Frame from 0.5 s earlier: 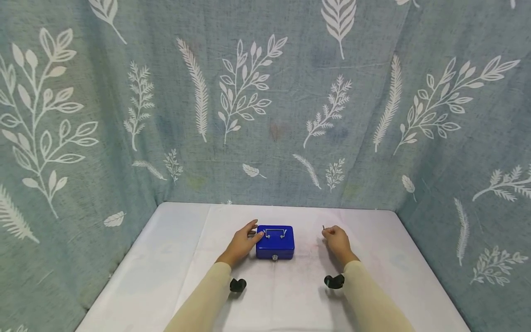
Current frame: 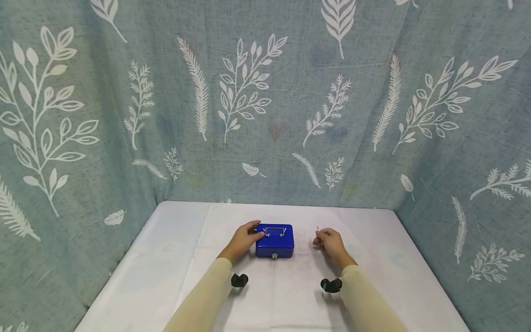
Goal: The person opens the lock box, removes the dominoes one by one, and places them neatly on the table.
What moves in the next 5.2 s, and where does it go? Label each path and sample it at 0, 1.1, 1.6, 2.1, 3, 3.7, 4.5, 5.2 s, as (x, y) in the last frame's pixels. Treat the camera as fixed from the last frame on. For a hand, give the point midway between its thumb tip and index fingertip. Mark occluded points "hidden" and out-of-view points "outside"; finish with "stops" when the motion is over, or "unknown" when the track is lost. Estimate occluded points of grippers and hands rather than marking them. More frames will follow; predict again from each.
small silver keys on a ring: (318, 231) (304, 241) (299, 247) (294, 252) (281, 261) (278, 260) stops
right hand: (307, 232) (293, 242) (289, 252) (285, 256) (273, 267) (271, 266) (266, 265) (266, 261)

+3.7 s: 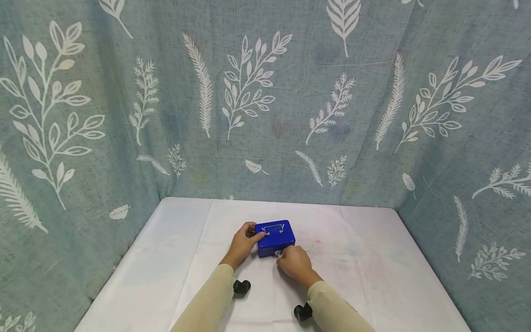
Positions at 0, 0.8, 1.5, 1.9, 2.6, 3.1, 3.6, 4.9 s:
left hand: (252, 228) (252, 228) (251, 228) (252, 228) (252, 228) (252, 227) (253, 227) (251, 239)
right hand: (273, 263) (268, 262) (268, 257) (269, 261) (268, 260) (270, 260) (269, 261) (284, 239)

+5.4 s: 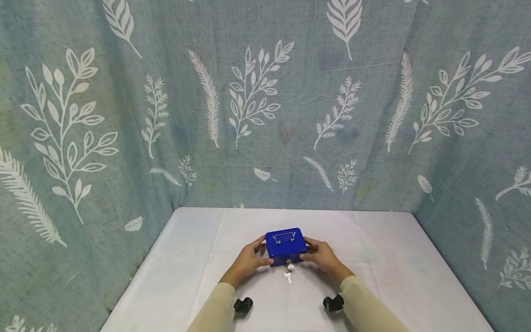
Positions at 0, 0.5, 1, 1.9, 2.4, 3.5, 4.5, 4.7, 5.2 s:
left hand: (261, 246) (259, 241) (258, 238) (260, 231) (260, 236) (262, 240) (263, 251) stops

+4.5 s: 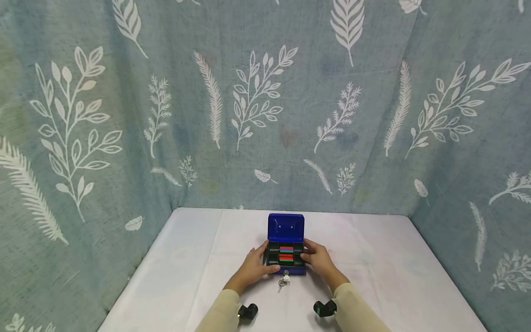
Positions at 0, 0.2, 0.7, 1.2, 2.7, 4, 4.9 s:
right hand: (291, 246) (291, 246) (293, 243) (286, 246) (274, 247) (275, 243) (281, 237)

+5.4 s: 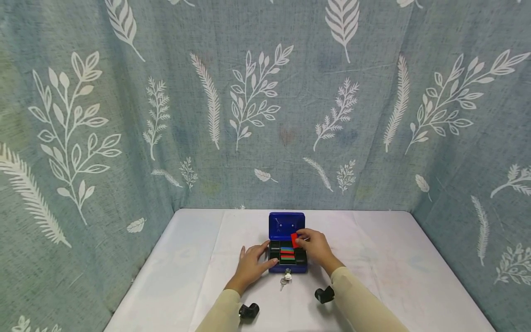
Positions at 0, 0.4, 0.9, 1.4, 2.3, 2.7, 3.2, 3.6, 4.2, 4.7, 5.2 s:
red domino: (295, 241) (298, 241) (308, 242) (317, 247) (332, 250) (332, 253) (326, 252) stops
right hand: (286, 236) (289, 238) (299, 238) (308, 242) (323, 245) (321, 247) (316, 247) stops

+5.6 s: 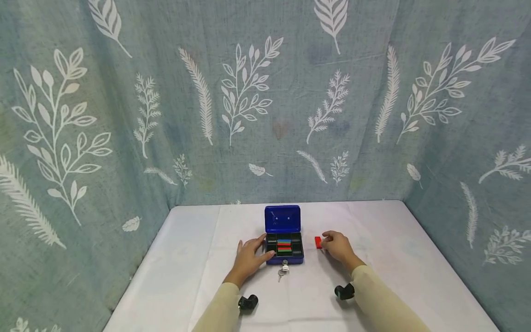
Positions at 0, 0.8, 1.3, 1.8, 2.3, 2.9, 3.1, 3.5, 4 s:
right hand: (312, 239) (285, 235) (276, 238) (269, 240) (270, 241) (273, 239) (275, 238) (276, 234) (277, 233)

